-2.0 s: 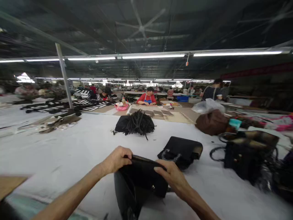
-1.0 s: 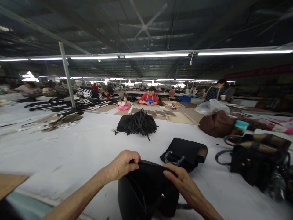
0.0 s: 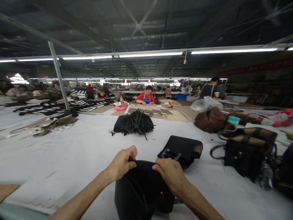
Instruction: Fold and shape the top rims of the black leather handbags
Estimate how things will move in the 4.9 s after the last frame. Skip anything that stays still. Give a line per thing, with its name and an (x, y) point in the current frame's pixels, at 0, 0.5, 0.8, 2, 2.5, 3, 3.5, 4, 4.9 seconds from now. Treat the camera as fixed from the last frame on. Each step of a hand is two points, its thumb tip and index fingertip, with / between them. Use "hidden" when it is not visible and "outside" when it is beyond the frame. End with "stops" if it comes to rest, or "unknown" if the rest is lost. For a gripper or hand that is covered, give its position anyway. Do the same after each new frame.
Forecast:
black leather handbag: (144, 189) (143, 192) (143, 198) (141, 198) (137, 200) (140, 198) (140, 199) (141, 200) (135, 198)
left hand: (133, 165)/(134, 159) (130, 171)/(133, 159) (117, 177)/(124, 168) (138, 177)/(142, 162) (119, 181)/(130, 177) (133, 173)/(144, 164) (144, 165)/(144, 168) (144, 164)/(146, 170) (123, 168)/(120, 181)
right hand: (155, 165)/(159, 173) (137, 165)/(140, 169) (138, 167)/(142, 173) (146, 165)/(149, 170) (152, 169)/(157, 175) (155, 169)/(159, 175) (155, 167)/(158, 173) (150, 166)/(153, 169) (140, 161)/(140, 166)

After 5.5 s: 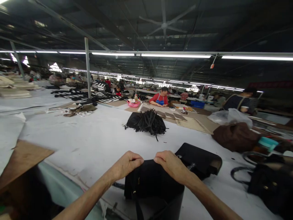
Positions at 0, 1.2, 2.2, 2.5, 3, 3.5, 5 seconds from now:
black leather handbag: (154, 189) (152, 189) (153, 191) (153, 190) (153, 191) (153, 191) (151, 198)
left hand: (144, 161)/(137, 168) (139, 170)/(142, 169) (142, 167)/(143, 169) (141, 167)/(142, 169) (144, 169)/(144, 168) (146, 160)/(142, 167) (137, 165)/(128, 173)
right hand: (157, 158)/(162, 167) (154, 162)/(156, 161) (151, 169)/(154, 164) (151, 163)/(150, 166) (150, 162)/(152, 166) (157, 161)/(160, 168) (142, 166)/(147, 173)

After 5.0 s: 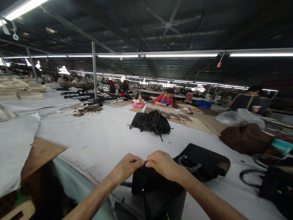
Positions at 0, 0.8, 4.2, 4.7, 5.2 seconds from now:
black leather handbag: (158, 193) (159, 191) outside stops
black leather handbag: (203, 162) (203, 162) (203, 162) (201, 162) (193, 160)
left hand: (144, 161)/(136, 169) (154, 174)/(149, 178) unknown
right hand: (148, 163)/(153, 170) (169, 167)/(174, 174) unknown

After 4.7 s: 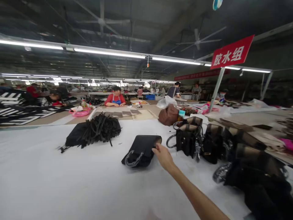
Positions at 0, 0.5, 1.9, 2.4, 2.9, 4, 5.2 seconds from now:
black leather handbag: (142, 151) (135, 153) (114, 179) (109, 192) hidden (120, 201) (113, 202)
right hand: (154, 149)/(155, 150) (136, 136)/(137, 139) outside/(86, 215) (93, 203)/(91, 182) unknown

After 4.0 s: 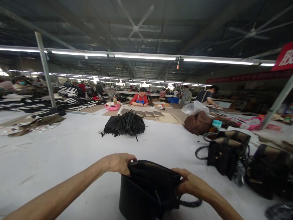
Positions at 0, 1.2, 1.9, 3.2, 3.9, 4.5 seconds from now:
black leather handbag: (149, 189) (147, 186) (147, 187) (145, 188) (151, 190) (157, 193)
left hand: (129, 177)/(137, 165) (134, 173)/(143, 168) (135, 174)/(140, 172) (138, 166)/(139, 170) (131, 170)/(132, 168) (142, 170)/(137, 172)
right hand: (179, 193)/(165, 177) (170, 172)/(167, 175) (170, 170)/(164, 169) (149, 161)/(152, 168) (149, 163)/(152, 170) (156, 166)/(160, 173)

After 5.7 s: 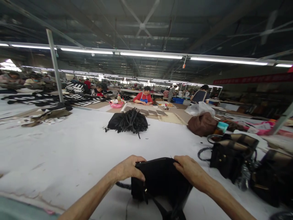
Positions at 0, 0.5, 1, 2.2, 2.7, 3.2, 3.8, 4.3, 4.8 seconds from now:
black leather handbag: (161, 186) (161, 184) (160, 184) (164, 185) (159, 185) (150, 188) (155, 190) (153, 185) (154, 187)
left hand: (144, 181)/(148, 170) (143, 163)/(145, 163) (144, 161)/(144, 168) (156, 160)/(157, 164) (151, 160)/(150, 166) (144, 164)/(145, 162) (142, 164)/(140, 162) (145, 157)/(144, 160) (160, 161)/(162, 161)
right hand: (176, 163)/(178, 169) (176, 163)/(178, 169) (176, 163)/(178, 169) (179, 164)/(180, 170) (171, 159)/(173, 164) (157, 159)/(159, 163) (148, 158)/(149, 162) (166, 178)/(167, 169) (169, 169)/(169, 175)

